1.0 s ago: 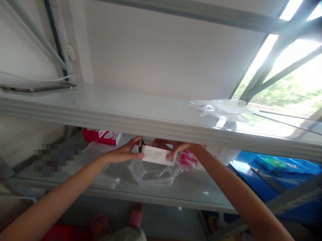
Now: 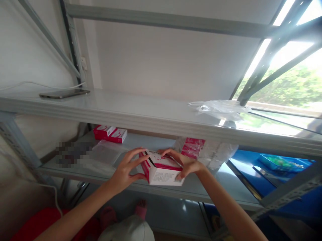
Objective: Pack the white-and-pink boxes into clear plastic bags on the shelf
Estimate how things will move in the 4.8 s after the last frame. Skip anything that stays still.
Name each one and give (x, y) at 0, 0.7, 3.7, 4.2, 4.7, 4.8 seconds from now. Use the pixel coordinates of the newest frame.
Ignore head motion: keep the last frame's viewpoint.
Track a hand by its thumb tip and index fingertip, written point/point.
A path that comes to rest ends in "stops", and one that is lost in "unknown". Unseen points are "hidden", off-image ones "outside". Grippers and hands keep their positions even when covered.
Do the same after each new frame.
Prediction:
white-and-pink boxes, small stack: (163, 169) (163, 178) (155, 164) stops
left hand: (146, 176)/(149, 157) (145, 188)/(152, 167) (134, 161)/(135, 161) (139, 152)/(141, 150) (142, 158)/(140, 160) (140, 153)/(139, 156)
right hand: (179, 183)/(163, 157) (181, 191)/(164, 162) (162, 158)/(167, 158) (164, 147)/(163, 151) unknown

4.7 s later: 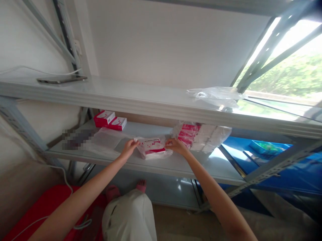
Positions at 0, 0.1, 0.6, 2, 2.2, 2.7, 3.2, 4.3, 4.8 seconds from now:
white-and-pink boxes, small stack: (153, 147) (153, 147) (145, 152) stops
clear plastic bag: (153, 148) (153, 148) (149, 150) stops
left hand: (141, 142)/(139, 144) (138, 137)/(138, 140) (144, 125)/(144, 128) (148, 137)/(148, 133) (143, 138)/(144, 138) (142, 139)/(147, 137) (143, 142)/(146, 142) (144, 140)/(147, 140) (148, 143)/(149, 140)

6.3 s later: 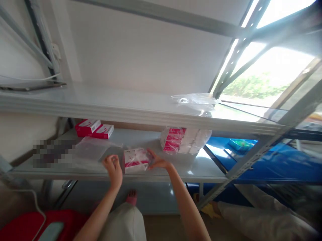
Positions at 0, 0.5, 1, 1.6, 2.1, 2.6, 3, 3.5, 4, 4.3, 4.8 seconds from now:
white-and-pink boxes, small stack: (136, 160) (131, 167) (129, 170) (169, 136) (179, 130) (179, 132) (178, 129) stops
clear plastic bag: (136, 159) (131, 166) (128, 170) (167, 136) (178, 130) (178, 132) (178, 129) stops
clear plastic bag: (92, 151) (92, 151) (92, 151) (92, 151) (92, 151) (92, 151) (92, 151) (91, 153) (92, 154) (92, 155) (123, 159)
left hand: (116, 158)/(116, 156) (126, 179)/(119, 171) (127, 182)/(124, 176) (162, 144)/(159, 134) (172, 127)/(173, 124) unknown
right hand: (147, 170)/(146, 149) (151, 170)/(152, 159) (133, 186)/(138, 163) (172, 141)/(175, 131) (184, 126)/(188, 119) (187, 126)/(189, 122) (160, 169)/(157, 162) (139, 171)/(137, 165) (139, 171)/(137, 165) (139, 172)/(137, 165) (132, 167)/(134, 154)

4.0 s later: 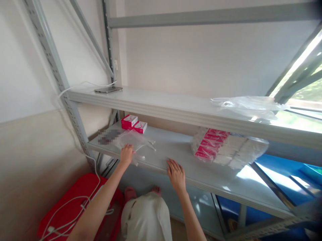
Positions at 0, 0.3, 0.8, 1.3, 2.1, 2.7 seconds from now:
clear plastic bag: (132, 143) (132, 143) (156, 152) (164, 161) (168, 161) (176, 167)
left hand: (133, 151)/(134, 149) (132, 149)/(132, 150) (152, 155)/(155, 157) (150, 159)/(160, 157) (164, 175)/(171, 168) (171, 169)/(178, 166)
right hand: (170, 167)/(167, 161) (169, 167)/(167, 161) (166, 159)/(169, 149) (176, 161)/(176, 165) (176, 163)/(175, 165) (182, 166)/(180, 167)

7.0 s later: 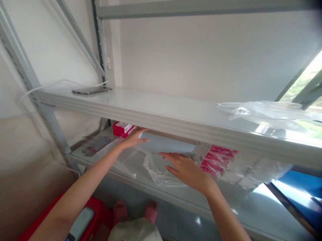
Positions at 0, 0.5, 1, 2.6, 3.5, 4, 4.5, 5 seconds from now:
clear plastic bag: (164, 171) (164, 171) (164, 171) (171, 166) (173, 166) (174, 164) (170, 163) (165, 168)
white-and-pink box: (123, 127) (128, 131) (132, 135) (171, 163) (169, 166) (172, 167) (166, 167) (163, 171)

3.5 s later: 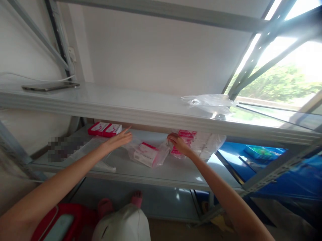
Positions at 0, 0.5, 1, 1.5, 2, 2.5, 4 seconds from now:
clear plastic bag: (148, 153) (149, 152) (145, 151) (141, 156) (140, 162) stops
white-and-pink box: (146, 154) (148, 154) (143, 155) (140, 159) (140, 164) stops
left hand: (126, 138)/(131, 143) (135, 142)/(140, 136) (137, 128)/(136, 129) (143, 142)/(146, 137) (142, 141)/(146, 140) (141, 143)/(146, 139) (139, 149)/(143, 148)
right hand: (169, 139)/(168, 142) (164, 140)/(162, 140) (163, 133)/(161, 137) (148, 133)/(151, 137) (140, 155)/(140, 151) (142, 142)/(137, 144) (144, 148)/(142, 147)

